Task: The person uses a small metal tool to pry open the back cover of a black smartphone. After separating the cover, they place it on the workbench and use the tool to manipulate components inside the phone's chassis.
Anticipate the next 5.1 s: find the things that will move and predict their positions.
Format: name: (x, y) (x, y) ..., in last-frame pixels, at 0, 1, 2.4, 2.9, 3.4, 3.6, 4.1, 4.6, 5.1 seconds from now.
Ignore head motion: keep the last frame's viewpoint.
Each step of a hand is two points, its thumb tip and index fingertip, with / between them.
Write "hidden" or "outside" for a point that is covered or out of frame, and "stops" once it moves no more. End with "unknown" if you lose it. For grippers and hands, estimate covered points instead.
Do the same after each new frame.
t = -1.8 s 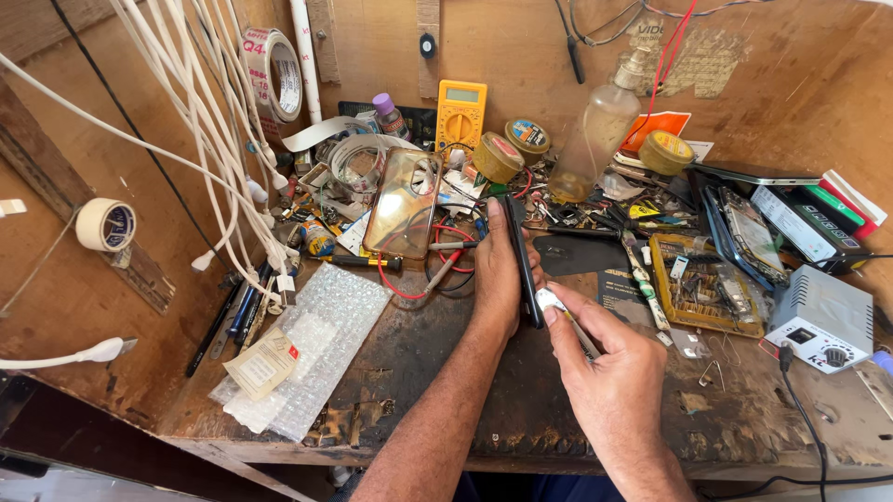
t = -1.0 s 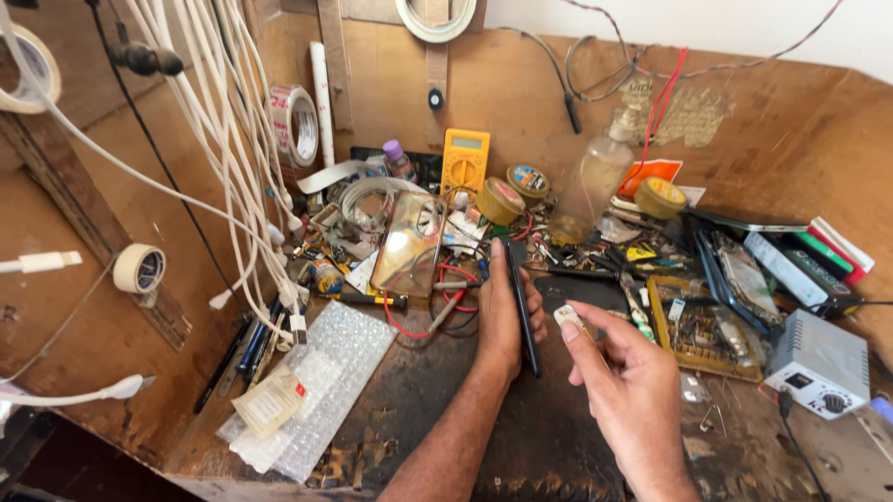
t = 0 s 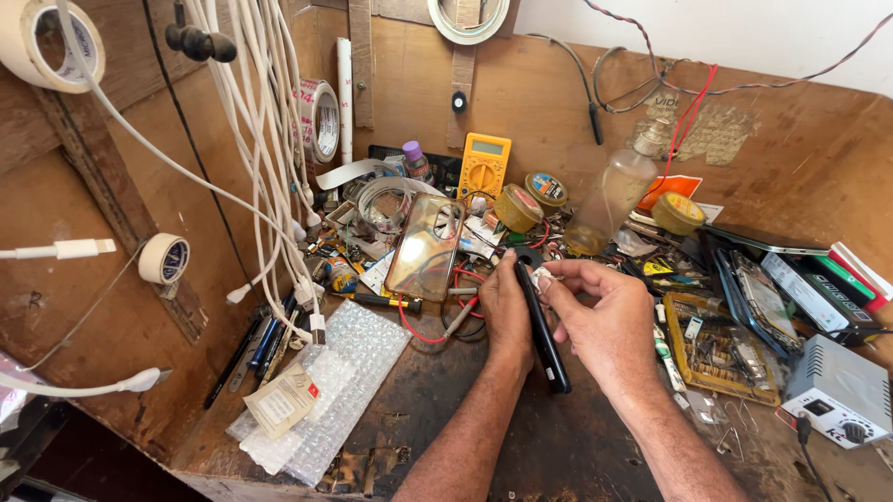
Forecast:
small flat metal pry tool with white label: (550, 286) (553, 293) (557, 309) (559, 317) (560, 311) (571, 317) (577, 343) (568, 324) (568, 324)
right hand: (546, 283)/(543, 273) (549, 287)/(550, 274) (547, 299)/(544, 292) (549, 308)/(546, 302) (555, 311)/(553, 299) (552, 306)/(551, 289) (558, 323)/(553, 318) (552, 319)/(549, 304) (560, 323)/(557, 312)

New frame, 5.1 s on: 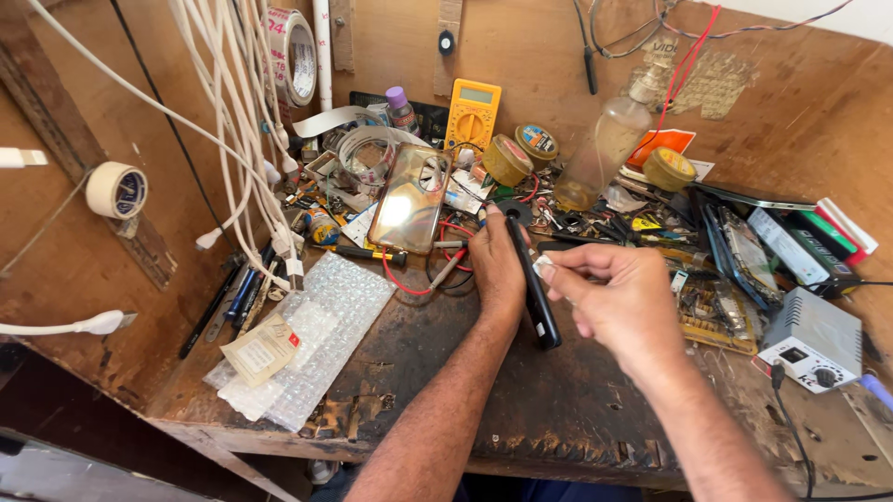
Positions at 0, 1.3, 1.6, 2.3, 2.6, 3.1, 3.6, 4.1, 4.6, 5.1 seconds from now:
small flat metal pry tool with white label: (555, 273) (562, 290) (573, 317) (581, 312) (577, 313) (584, 342) (591, 340) (587, 337) (577, 333) (563, 282)
left hand: (491, 205)/(524, 241) (492, 204)/(527, 240) (490, 205)/(526, 239) (491, 205)/(526, 241) (491, 205)/(526, 240) (491, 204)/(528, 239) (492, 203)/(528, 239) (489, 205)/(526, 239) (501, 204)/(527, 243) (509, 206)/(527, 246)
right hand: (547, 273)/(545, 261) (554, 290)/(552, 278) (558, 304)/(554, 300) (557, 307)/(557, 287) (554, 303)/(555, 287) (570, 329)/(564, 321) (568, 331)/(567, 314) (572, 332)/(572, 311) (567, 317)/(561, 310) (551, 263)/(550, 258)

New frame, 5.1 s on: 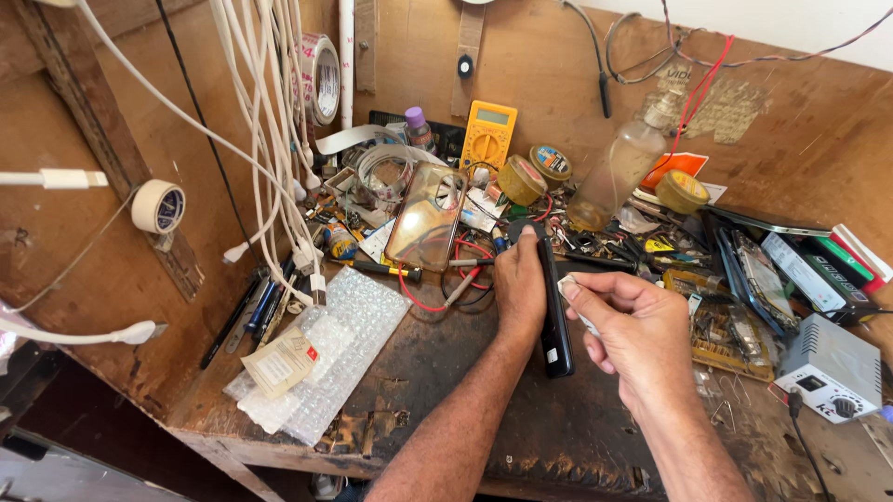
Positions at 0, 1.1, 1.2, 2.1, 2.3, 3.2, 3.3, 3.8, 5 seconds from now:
black smartphone: (553, 303) (554, 305) (552, 306) (551, 306) (548, 307) (565, 307) (566, 314) (570, 315) (555, 299)
small flat metal pry tool with white label: (580, 307) (596, 306) (585, 311) (591, 358) (588, 355) (610, 366) (609, 362) (642, 361) (616, 356)
left hand: (527, 229)/(543, 268) (525, 226)/(543, 268) (525, 227)/(544, 270) (519, 226)/(540, 268) (515, 227)/(543, 268) (612, 288)/(567, 258) (603, 280)/(578, 265) (585, 259)/(570, 264) (564, 246)/(553, 242)
right hand: (570, 288)/(568, 283) (572, 288)/(577, 271) (569, 292)/(573, 280) (588, 358)/(581, 346) (580, 356)/(577, 343) (594, 359)/(599, 337) (596, 360)/(595, 343) (628, 360)/(635, 336) (595, 337)/(603, 312)

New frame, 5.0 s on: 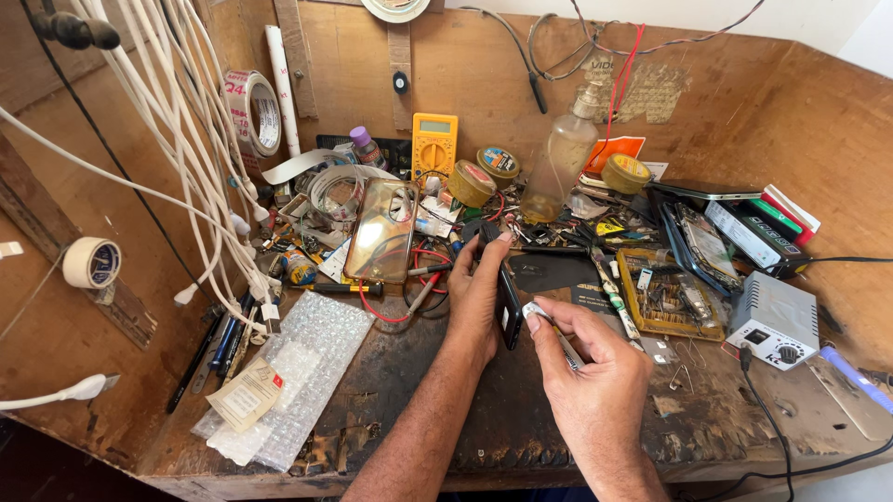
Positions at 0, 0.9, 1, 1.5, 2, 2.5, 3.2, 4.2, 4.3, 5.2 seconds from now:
black smartphone: (504, 290) (496, 291) (496, 290) (499, 293) (500, 287) (500, 283) (521, 301) (499, 282) (500, 283) (501, 275)
small flat metal pry tool with white label: (555, 337) (543, 354) (545, 351) (535, 345) (563, 359) (567, 379) (602, 338) (549, 267) (549, 264) (566, 283)
left hand: (502, 239)/(497, 236) (492, 235)/(491, 232) (493, 236)/(490, 233) (497, 237)/(495, 231) (496, 237)/(480, 228) (489, 234)/(463, 240) (533, 307)/(496, 276) (539, 278)/(492, 218) (539, 274)/(492, 219) (540, 282)/(496, 228)
right hand: (535, 322)/(540, 297) (519, 336)/(519, 323) (519, 337)/(519, 322) (522, 334)/(519, 321) (547, 342)/(549, 330) (558, 323)/(546, 347) (577, 300)/(574, 290) (548, 262)/(535, 257) (544, 257)/(536, 252) (547, 268)/(549, 250)

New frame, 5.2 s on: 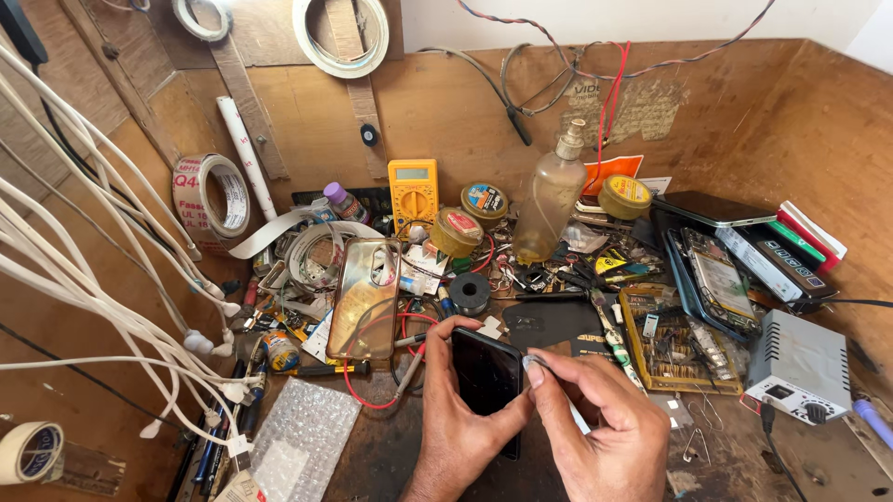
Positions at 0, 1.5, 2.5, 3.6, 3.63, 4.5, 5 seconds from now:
black smartphone: (488, 383) (511, 375) (514, 401) (521, 415) (519, 417) (536, 441) (549, 437)
small flat metal pry tool with white label: (561, 396) (585, 386) (576, 391) (616, 448) (615, 451) (627, 405) (599, 436)
left hand: (533, 388)/(478, 325) (545, 388)/(487, 323) (550, 409)/(484, 334) (559, 443)/(505, 348) (559, 446)/(506, 348) (573, 470)/(520, 369) (582, 485)/(535, 369)
right hand: (539, 377)/(539, 353) (563, 363)/(565, 357) (564, 365)/(566, 363) (578, 394)/(567, 385) (579, 395)/(568, 385) (597, 387)/(598, 365) (582, 408)/(556, 378)

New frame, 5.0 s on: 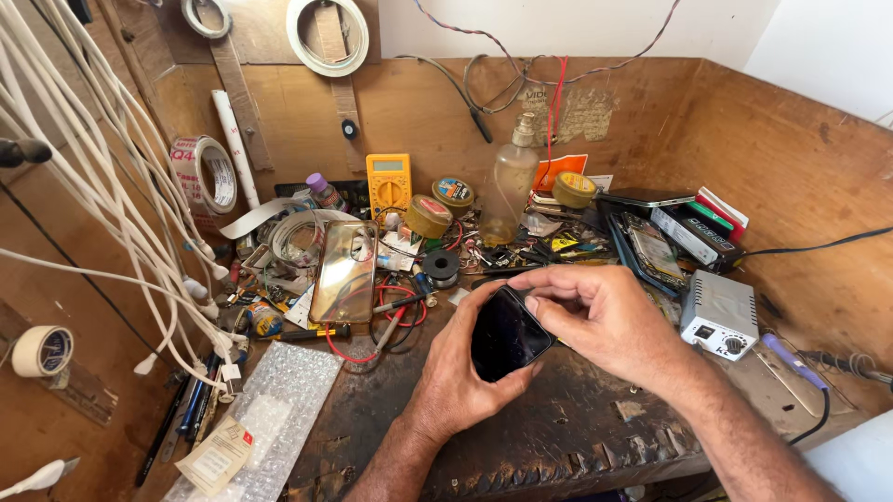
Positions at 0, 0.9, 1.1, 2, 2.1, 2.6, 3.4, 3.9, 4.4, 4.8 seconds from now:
black smartphone: (508, 335) (514, 312) (498, 323) (486, 330) (485, 329) (472, 320) (491, 290) (479, 287) (462, 289) (463, 289)
small flat metal pry tool with white label: (544, 318) (565, 283) (568, 294) (581, 347) (581, 347) (567, 338) (552, 301) (532, 307) (524, 321) (524, 318)
left hand: (534, 370)/(495, 281) (464, 289)/(465, 289) (437, 263)/(459, 283) (442, 258)/(452, 293) (436, 255)/(450, 296) (420, 251)/(447, 279) (449, 244)/(456, 247) (470, 258)/(435, 258) (459, 260)/(424, 260) (460, 259)/(424, 259)
right hand: (533, 306)/(512, 289) (576, 314)/(571, 279) (549, 335)/(550, 305) (524, 357)/(525, 331) (526, 357)/(523, 334) (562, 347)/(566, 330) (523, 297)/(531, 310) (505, 297)/(512, 292) (513, 304)/(510, 302) (510, 304)/(510, 306)

